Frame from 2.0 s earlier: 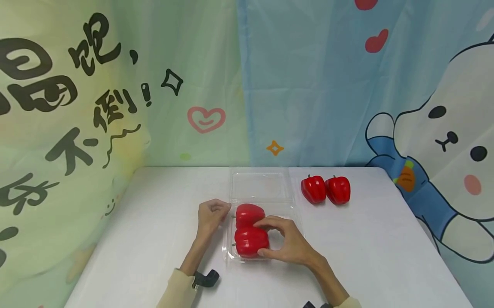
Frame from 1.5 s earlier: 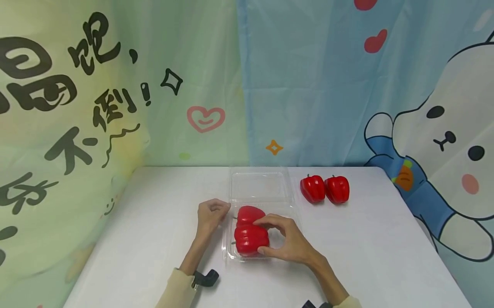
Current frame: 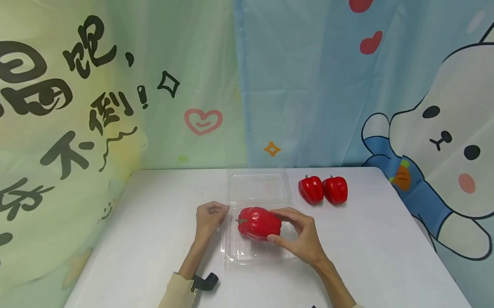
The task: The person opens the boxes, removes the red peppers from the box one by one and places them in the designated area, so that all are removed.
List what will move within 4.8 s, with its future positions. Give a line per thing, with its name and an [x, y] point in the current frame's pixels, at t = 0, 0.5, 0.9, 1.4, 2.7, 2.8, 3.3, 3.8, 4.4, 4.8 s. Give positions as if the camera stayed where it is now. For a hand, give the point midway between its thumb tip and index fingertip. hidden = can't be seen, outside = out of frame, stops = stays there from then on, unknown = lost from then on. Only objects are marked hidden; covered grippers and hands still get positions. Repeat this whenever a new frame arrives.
red bell pepper: [260, 223] [271, 217] [278, 213] [284, 210] [301, 206] [302, 206] [311, 206] [316, 208] [319, 211] [318, 214]
right hand: [277, 221] [284, 216] [291, 213] [298, 211] [315, 208] [316, 207] [323, 208] [328, 209] [329, 213] [329, 214]

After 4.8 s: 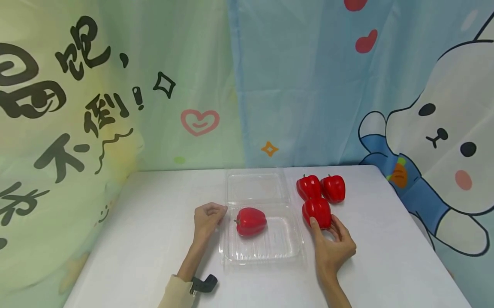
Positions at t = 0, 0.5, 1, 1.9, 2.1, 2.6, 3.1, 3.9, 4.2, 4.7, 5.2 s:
right hand: [327, 213] [328, 215] [330, 218] [329, 219] [328, 219] [328, 219] [329, 213] [278, 213] [272, 215] [266, 217] [264, 217]

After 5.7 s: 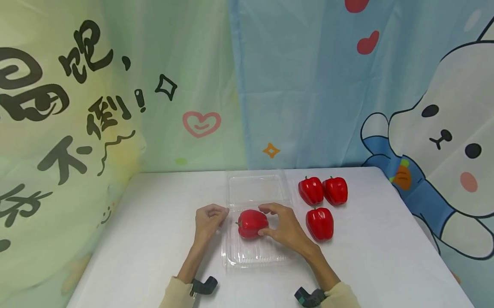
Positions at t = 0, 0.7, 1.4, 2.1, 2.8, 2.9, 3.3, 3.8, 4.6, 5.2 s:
red bell pepper: [252, 223] [251, 224] [254, 226] [257, 219] [261, 215] [262, 214] [266, 212] [270, 212] [274, 211] [280, 208]
right hand: [265, 217] [261, 220] [262, 223] [264, 217] [270, 213] [270, 213] [275, 211] [279, 210] [283, 209] [289, 206]

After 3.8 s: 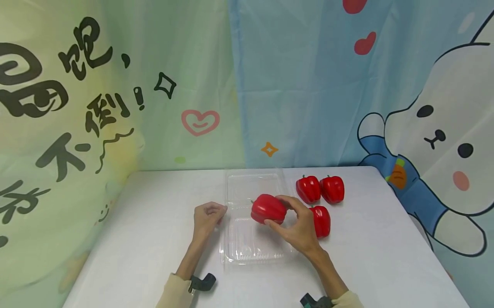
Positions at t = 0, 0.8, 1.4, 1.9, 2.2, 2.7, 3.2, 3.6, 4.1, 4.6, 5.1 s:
red bell pepper: [269, 210] [272, 209] [279, 206] [281, 205] [284, 204] [292, 202] [297, 201] [302, 200] [311, 199] [317, 199] [319, 201]
right hand: [277, 207] [281, 206] [287, 204] [290, 203] [294, 202] [301, 201] [306, 201] [311, 199] [320, 199] [325, 199] [329, 199]

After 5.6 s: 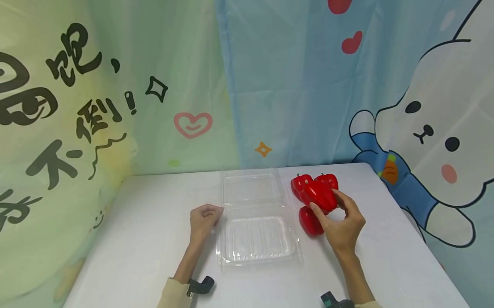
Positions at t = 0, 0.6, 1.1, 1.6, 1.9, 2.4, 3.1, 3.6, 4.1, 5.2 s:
red bell pepper: [319, 198] [324, 199] [329, 199] [333, 201] [335, 202] [338, 203] [342, 206] [343, 211] [342, 214] [342, 216]
right hand: [328, 195] [333, 197] [338, 197] [342, 198] [343, 199] [345, 201] [350, 204] [352, 208] [350, 212] [350, 214]

